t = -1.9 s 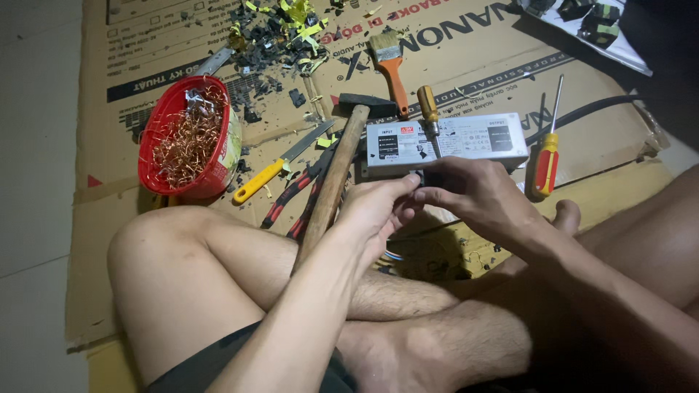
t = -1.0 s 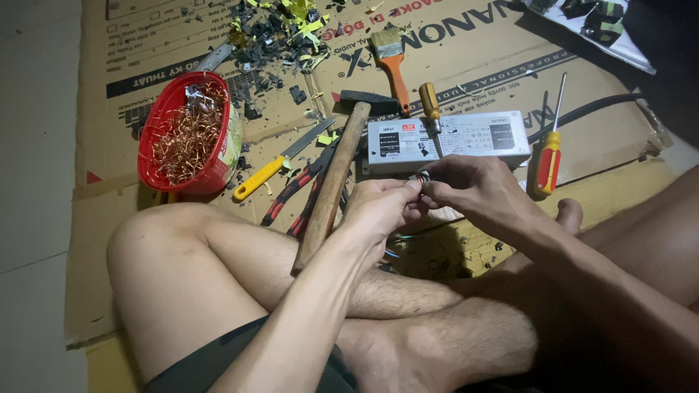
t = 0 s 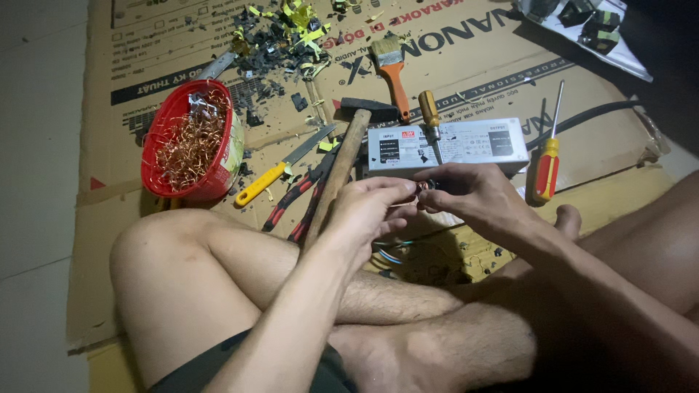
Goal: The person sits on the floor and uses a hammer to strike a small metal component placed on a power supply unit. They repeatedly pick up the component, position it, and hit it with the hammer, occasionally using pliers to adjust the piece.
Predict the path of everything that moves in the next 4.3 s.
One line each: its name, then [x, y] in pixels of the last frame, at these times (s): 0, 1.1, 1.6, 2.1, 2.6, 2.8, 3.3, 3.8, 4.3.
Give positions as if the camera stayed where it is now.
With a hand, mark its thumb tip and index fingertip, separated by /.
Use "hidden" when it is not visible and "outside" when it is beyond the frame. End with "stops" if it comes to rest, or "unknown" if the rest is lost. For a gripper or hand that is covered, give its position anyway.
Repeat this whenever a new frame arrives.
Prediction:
small copper wire coil: [424, 187] [416, 188] [414, 198] [423, 197] [403, 195] [402, 193] [391, 177] [364, 144] hidden
black plastic bobbin piece: hidden hidden [417, 193] [427, 194] [435, 181] [437, 195] [411, 107] [378, 124] hidden
left hand: [410, 187]/[410, 185] [393, 187]/[391, 177] [405, 189]/[407, 191] [417, 198]/[414, 194] [395, 191]/[396, 183] [398, 183]/[395, 180] [387, 172]/[385, 167] [358, 134]/[365, 145] [331, 128]/[342, 141]
right hand: [419, 195]/[416, 174] [420, 199]/[414, 171] [419, 206]/[414, 182] [421, 214]/[423, 188] [426, 196]/[432, 173] [432, 203]/[428, 192] [425, 92]/[415, 100] [371, 111]/[372, 118] [331, 83]/[335, 77]

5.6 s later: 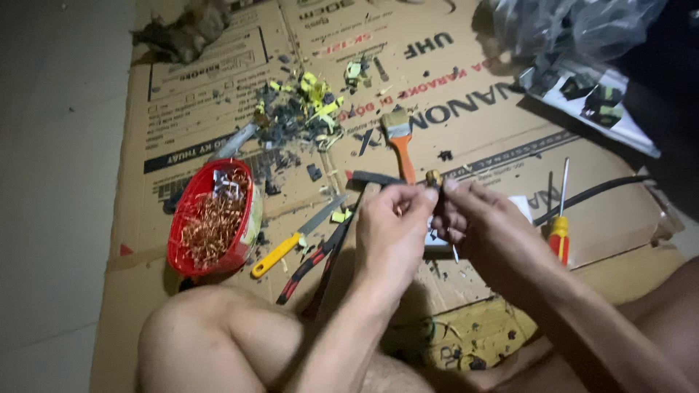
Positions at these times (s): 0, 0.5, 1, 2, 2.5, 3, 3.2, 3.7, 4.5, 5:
small copper wire coil: hidden hidden hidden [420, 254] [432, 258] [427, 264] [430, 264] [427, 266] [432, 264] [423, 274]
left hand: [430, 194]/[432, 197] [502, 196]/[507, 202] [455, 203]/[465, 197] [409, 263]/[412, 257] [417, 268]/[424, 258] [419, 267]/[422, 259] [428, 275]/[427, 261] [421, 267]/[421, 259] [428, 269]/[425, 258] [420, 282]/[420, 267]
right hand: [447, 182]/[433, 197] [549, 150]/[547, 160] [504, 167]/[492, 162] [434, 260]/[432, 248] [442, 260]/[440, 253] [428, 276]/[429, 266] [438, 273]/[439, 267] [448, 264]/[436, 250] [441, 270]/[442, 284] [449, 264]/[439, 290]

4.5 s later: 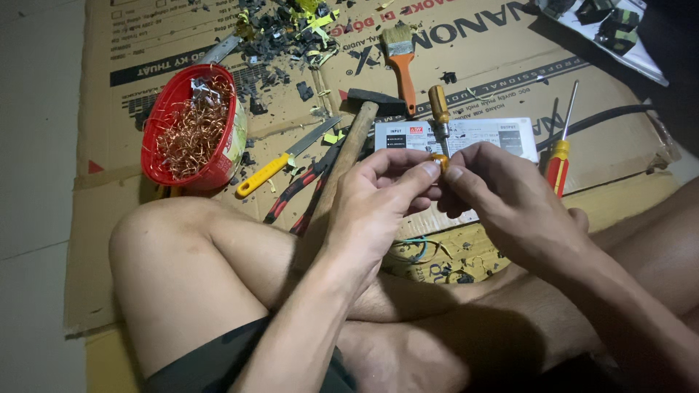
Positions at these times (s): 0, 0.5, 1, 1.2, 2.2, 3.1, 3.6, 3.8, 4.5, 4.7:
small copper wire coil: [439, 163] [430, 171] [423, 165] [418, 154] [441, 151] [444, 181] [450, 173] [433, 177] [344, 175] [247, 149]
left hand: [435, 166]/[431, 159] [426, 178]/[426, 165] [416, 166]/[414, 154] [408, 155]/[416, 154] [426, 153]/[427, 157] [422, 178]/[434, 195] [439, 184]/[437, 173] [419, 184]/[425, 182] [336, 160]/[339, 163] [229, 145]/[237, 138]
right hand: [449, 167]/[447, 185] [459, 160]/[445, 190] [483, 123]/[490, 123] [469, 106]/[488, 67] [451, 157]/[436, 157] [456, 159]/[439, 170] [460, 151]/[440, 166] [436, 166]/[430, 189] [342, 177]/[328, 169] [343, 167]/[341, 168]

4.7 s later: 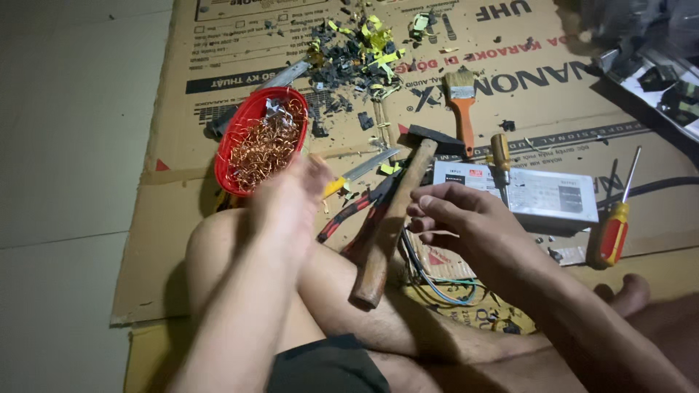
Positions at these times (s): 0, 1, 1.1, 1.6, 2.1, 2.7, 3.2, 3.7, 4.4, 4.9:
wooden-handled hammer: [398, 210] [369, 180] [359, 174] [359, 176] [360, 168] stops
amber-handled screwdriver: [502, 170] [502, 170] [502, 170] [502, 170] [502, 170] [502, 170] [502, 170] [487, 162] [458, 231] [461, 240]
small black transformer with yellow-green tape: [684, 100] [684, 100] [684, 100] [684, 100] [684, 100] [684, 100] [698, 88] [593, 118] [496, 178] [508, 186]
left hand: [306, 164]/[312, 158] [396, 217]/[378, 215] [383, 205]/[365, 203] [396, 227]/[383, 211] [446, 270]/[434, 254] [509, 239]/[517, 218] [512, 217]/[519, 195] [486, 197]/[495, 179] [450, 246]/[458, 220] [460, 249]/[459, 229]
right hand: [418, 201]/[412, 200] [444, 310]/[439, 291] [441, 298]/[440, 279] [471, 273]/[468, 260] [468, 273]/[467, 275] [617, 151]/[616, 152] [647, 108]/[666, 109] [545, 142]/[560, 122] [489, 197]/[504, 172] [502, 203]/[520, 165]

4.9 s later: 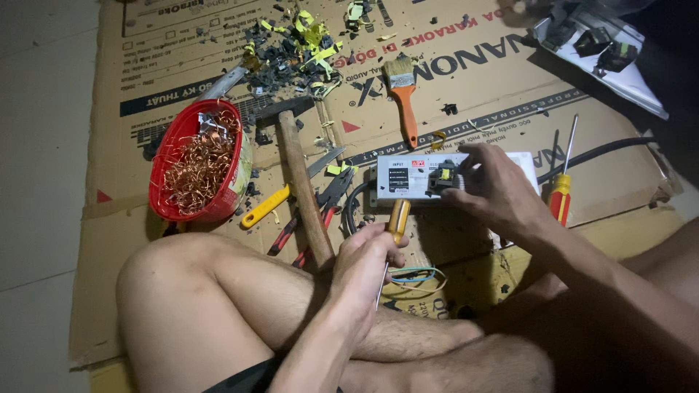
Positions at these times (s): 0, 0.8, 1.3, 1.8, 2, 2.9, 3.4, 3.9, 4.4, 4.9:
amber-handled screwdriver: [394, 242] [403, 242] [392, 249] [368, 243] [343, 228] [331, 191] [403, 195] [529, 120] [480, 126] [507, 121]
small black transformer with yellow-green tape: [446, 178] [445, 177] [440, 171] [434, 182] [434, 182] [434, 182] [434, 178] stops
left hand: [396, 251]/[400, 228] [408, 237]/[414, 241] [399, 241]/[403, 247] [386, 251]/[384, 251] [366, 247]/[345, 245] [359, 204]/[348, 205] [438, 190]/[410, 216] [428, 184]/[422, 158] [418, 186]/[427, 168] [423, 174]/[423, 163]
right hand: [445, 194]/[460, 153] [441, 196]/[453, 171] [443, 181]/[452, 166] [438, 271]/[449, 283] [435, 309]/[452, 287] [419, 251]/[423, 246] [404, 239]/[426, 220] [497, 142]/[493, 149] [462, 152]/[463, 139] [487, 132]/[495, 124]

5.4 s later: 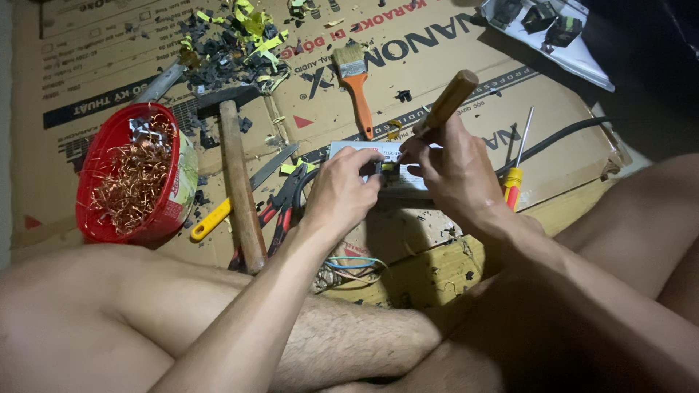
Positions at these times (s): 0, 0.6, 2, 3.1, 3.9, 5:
wooden-handled hammer: [237, 178] [237, 178] [235, 172] [394, 128] [452, 98] [450, 2]
amber-handled screwdriver: [430, 123] [426, 127] [421, 136] [419, 131] [426, 114] hidden
left hand: [374, 176]/[383, 156] [374, 179]/[382, 160] [270, 194]/[228, 184] [395, 170]/[378, 187] [438, 157]/[414, 169] [452, 82]/[419, 123]
right hand: [418, 145]/[417, 132] [411, 150]/[418, 141] [411, 155]/[418, 145] [417, 158]/[418, 118] [415, 161]/[415, 144] [426, 158]/[430, 173]

